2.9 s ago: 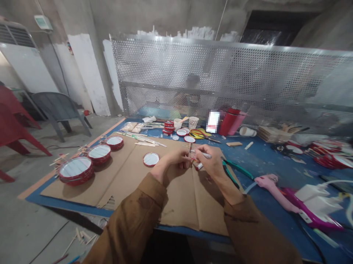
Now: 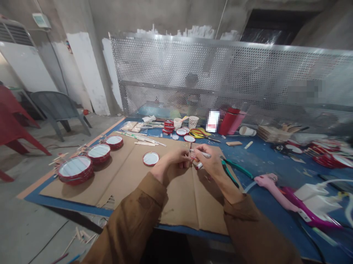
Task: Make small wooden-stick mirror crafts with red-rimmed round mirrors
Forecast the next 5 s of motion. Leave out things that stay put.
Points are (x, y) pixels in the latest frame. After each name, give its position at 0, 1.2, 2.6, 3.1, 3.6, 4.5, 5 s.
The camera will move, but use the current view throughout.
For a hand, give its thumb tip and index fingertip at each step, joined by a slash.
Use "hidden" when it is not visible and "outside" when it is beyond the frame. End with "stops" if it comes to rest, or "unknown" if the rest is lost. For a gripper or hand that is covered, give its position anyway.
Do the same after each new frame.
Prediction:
white-grey marker pen: (203, 154) (204, 154) (204, 154) (219, 148) (218, 151) (221, 160) (221, 160)
left hand: (192, 161)/(190, 163) (192, 161)/(191, 162) (193, 161)/(191, 163) (193, 161)/(191, 163) (195, 161)/(189, 164) (193, 154)/(191, 158) (193, 152)/(189, 156)
right hand: (195, 150)/(196, 153) (196, 150)/(196, 153) (196, 149)/(197, 153) (213, 146)/(212, 146) (218, 153)/(213, 151) (192, 155)/(190, 159) (191, 158)/(190, 162)

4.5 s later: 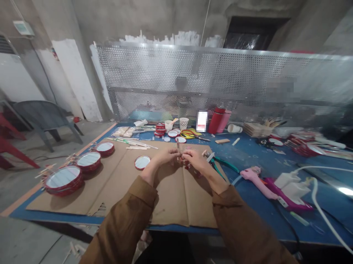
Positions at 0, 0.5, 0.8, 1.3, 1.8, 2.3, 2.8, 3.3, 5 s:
small wooden stick: (179, 149) (179, 150) (180, 151) (181, 162) (175, 179) (174, 178) (174, 178) (174, 178) (170, 179)
pink hot glue gun: (256, 179) (256, 179) (256, 179) (256, 179) (256, 179) (258, 176) (251, 173) hidden hidden
left hand: (183, 155)/(181, 159) (183, 152)/(180, 156) (181, 154)/(180, 160) (174, 154)/(174, 160) (168, 176)/(170, 180) (179, 213)/(179, 187) (183, 216)/(180, 190) (184, 219)/(180, 191) (188, 222)/(180, 189)
right hand: (182, 156)/(181, 160) (181, 159)/(181, 163) (182, 155)/(184, 161) (181, 169)/(183, 174) (179, 184)/(181, 190) (236, 172)/(236, 176) (256, 178)/(258, 173) unknown

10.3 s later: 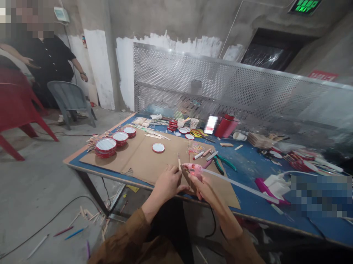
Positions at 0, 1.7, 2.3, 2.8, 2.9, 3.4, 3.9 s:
pink hot glue gun: hidden (197, 175) (196, 173) (197, 171) (197, 171) (195, 167) (193, 164)

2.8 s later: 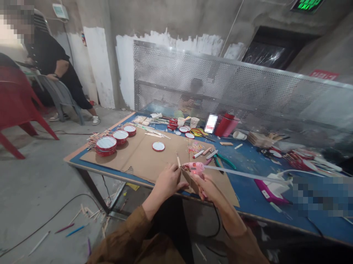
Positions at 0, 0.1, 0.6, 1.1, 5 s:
pink hot glue gun: (196, 169) (196, 170) (195, 165) (193, 162) (242, 173)
left hand: (188, 186)/(183, 173) (188, 186)/(183, 174) (188, 185)/(183, 174) (188, 185)/(183, 175) (177, 172)/(176, 175)
right hand: (190, 172)/(197, 188) (189, 171)/(197, 188) (187, 168)/(196, 184) (186, 166)/(193, 181) (240, 182)/(244, 179)

